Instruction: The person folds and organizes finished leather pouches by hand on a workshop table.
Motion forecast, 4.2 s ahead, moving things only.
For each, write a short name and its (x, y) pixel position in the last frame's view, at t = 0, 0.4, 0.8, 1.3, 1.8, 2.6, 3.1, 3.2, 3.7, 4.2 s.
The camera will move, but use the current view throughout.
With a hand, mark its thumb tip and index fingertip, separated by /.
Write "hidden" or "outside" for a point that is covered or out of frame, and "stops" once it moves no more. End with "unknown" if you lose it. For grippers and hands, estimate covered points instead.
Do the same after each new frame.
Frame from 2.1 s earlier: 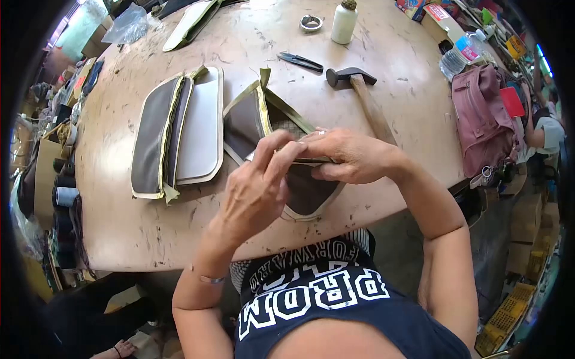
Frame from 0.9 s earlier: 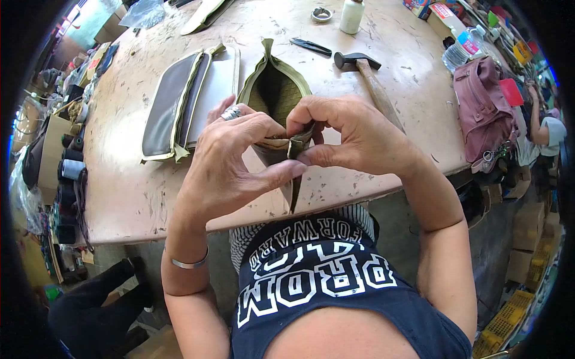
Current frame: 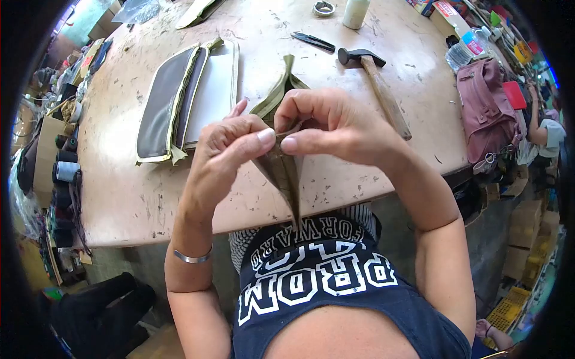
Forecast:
dark brown leather pouch with olive trim: (282, 144) (264, 148) (281, 127) (246, 144) (256, 133) (271, 140) (277, 148) (274, 152) (267, 74) (273, 112)
left hand: (265, 129)/(266, 149) (281, 210)/(266, 190) (235, 137)/(227, 134) (237, 204)/(231, 159) (266, 173)/(259, 126) (262, 137)/(259, 119) (266, 138)/(260, 133) (258, 138)/(260, 131) (185, 108)/(184, 89) (134, 96)/(147, 88)
right hand: (289, 149)/(283, 137) (287, 206)/(291, 179) (352, 93)/(332, 69) (293, 126)/(277, 118) (254, 178)/(252, 102) (260, 131)/(258, 100) (260, 122)/(259, 113) (262, 129)/(258, 120) (290, 106)/(283, 78) (203, 114)/(180, 109)

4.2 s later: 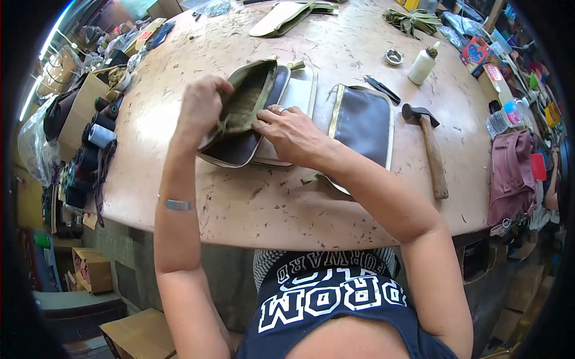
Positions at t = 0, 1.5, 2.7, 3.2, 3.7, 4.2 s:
dark brown leather pouch with olive trim: (238, 115) (294, 241) (294, 273) (302, 271) (305, 249) (295, 215)
left hand: (212, 92)/(227, 89) (287, 257)/(286, 240) (291, 279)/(282, 264) (289, 256)/(289, 255) (273, 254)/(267, 244) (273, 203)/(282, 184)
right hand: (279, 134)/(256, 121) (333, 232)/(288, 195) (300, 277)/(290, 252) (300, 253)/(295, 245) (328, 219)/(320, 209) (268, 281)/(246, 272)

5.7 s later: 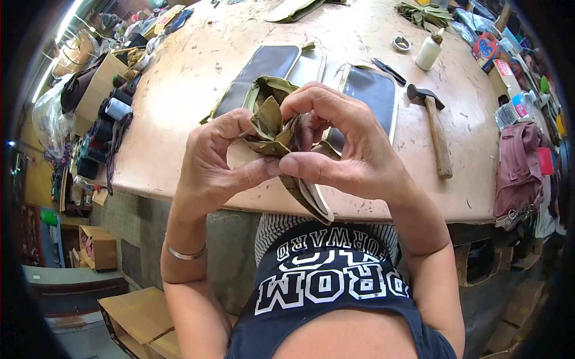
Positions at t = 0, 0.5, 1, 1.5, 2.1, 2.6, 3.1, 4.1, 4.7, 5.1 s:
dark brown leather pouch with olive trim: (283, 144) (288, 148) (285, 151) (290, 160) (394, 81) (388, 110) stops
dark brown leather pouch with olive trim: (261, 72) (261, 72) (261, 72) (261, 72) (261, 72) (245, 53) (210, 51) (198, 88) (230, 118) (242, 70)
left hand: (281, 168)/(273, 138) (275, 151)/(272, 142) (272, 143)/(272, 133) (226, 170)/(260, 131) (257, 130)/(260, 96) (231, 125)/(235, 111) (239, 121)/(236, 110) (239, 130)/(254, 123) (258, 145)/(260, 146) (244, 167)/(245, 151)
right hand: (281, 178)/(282, 121) (289, 147)/(276, 122) (285, 129)/(273, 119) (275, 159)/(268, 133) (384, 119)/(401, 96) (272, 112)/(261, 90) (246, 104)/(239, 101) (272, 178)/(249, 149) (291, 160)/(276, 151) (268, 142)/(267, 141)

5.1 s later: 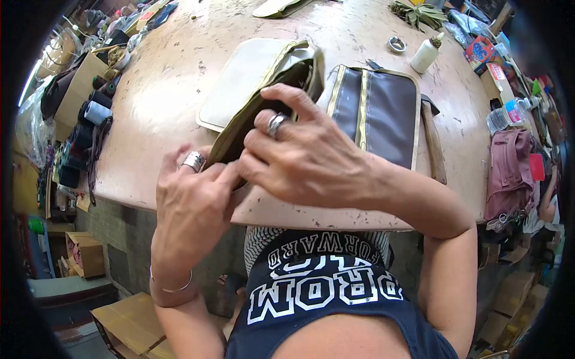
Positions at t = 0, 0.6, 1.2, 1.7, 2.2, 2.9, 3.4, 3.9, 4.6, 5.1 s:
dark brown leather pouch with olive trim: (265, 117) (264, 182) (245, 199) (240, 203) (252, 205) (258, 169) (248, 167) (253, 187) (284, 169) (287, 177)
left hand: (236, 189)/(238, 171) (247, 204)/(250, 181) (242, 209)/(240, 191) (236, 211)/(232, 201) (245, 202)/(247, 194) (204, 188)/(196, 178) (227, 153)/(238, 153) (229, 231)/(224, 184) (280, 187)/(273, 168) (253, 163)/(266, 162)
right hand: (264, 161)/(263, 160) (289, 210)/(271, 189) (253, 222)/(244, 176) (241, 221)/(237, 186) (239, 181)/(243, 184) (272, 124)/(268, 107) (229, 225)/(206, 210) (260, 207)/(235, 165) (282, 182)/(265, 148) (276, 153)/(253, 146)

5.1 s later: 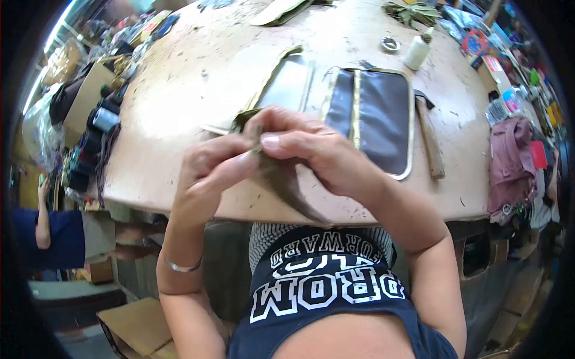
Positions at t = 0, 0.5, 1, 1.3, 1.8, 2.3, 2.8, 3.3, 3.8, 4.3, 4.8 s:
dark brown leather pouch with olive trim: (280, 169) (330, 93) (410, 122) stops
beige leather pouch with olive trim: (247, 81) (247, 81) (247, 81) (241, 76) (256, 60) (205, 55) (253, 135) (265, 156) (231, 182) (233, 184) (245, 180)
left hand: (243, 151)/(257, 151) (245, 118)/(250, 92) (250, 109)/(254, 89) (249, 101)/(251, 96) (231, 75)/(239, 68) (160, 68)/(168, 56) (224, 138)/(211, 122) (249, 150)/(248, 127) (229, 172)/(221, 144) (225, 177)/(223, 160) (236, 161)/(233, 145)
right hand: (261, 139)/(244, 136) (389, 90)/(379, 65) (397, 175)/(394, 144) (280, 119)/(270, 103) (279, 123)/(267, 105) (269, 75)/(281, 43) (276, 117)/(270, 106) (289, 128)/(263, 101) (235, 174)/(220, 136) (234, 172)/(218, 140) (241, 139)/(228, 136)

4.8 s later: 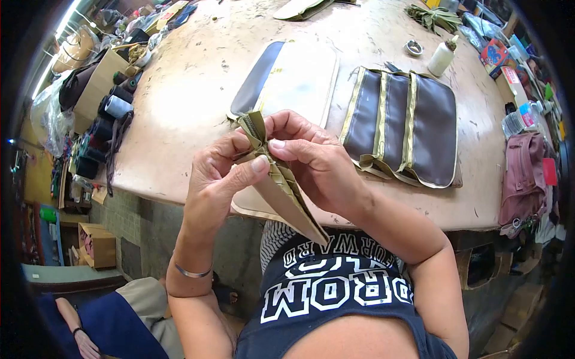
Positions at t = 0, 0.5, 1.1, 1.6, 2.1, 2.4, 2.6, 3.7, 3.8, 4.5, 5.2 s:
beige leather pouch with olive trim: (274, 180) (270, 168) (269, 172) (303, 210) (309, 207) (292, 188) (286, 187) (301, 181) (283, 173) (271, 206) (306, 234)
left hand: (270, 160)/(265, 142) (269, 163)/(261, 134) (234, 156)/(240, 141) (277, 209)/(273, 199) (299, 273)/(296, 260) (300, 245)/(306, 239) (307, 256)/(307, 245) (231, 183)/(235, 170) (224, 180)/(226, 169) (240, 234)/(245, 188) (288, 231)/(296, 205)
right hand: (275, 136)/(260, 131) (292, 181)/(269, 125) (288, 190)/(271, 139) (299, 194)/(276, 158) (317, 248)/(310, 251) (318, 217)/(312, 217) (323, 216)/(316, 217) (364, 157)/(335, 154) (350, 140)/(340, 115) (310, 166)/(296, 148) (303, 218)/(286, 168)

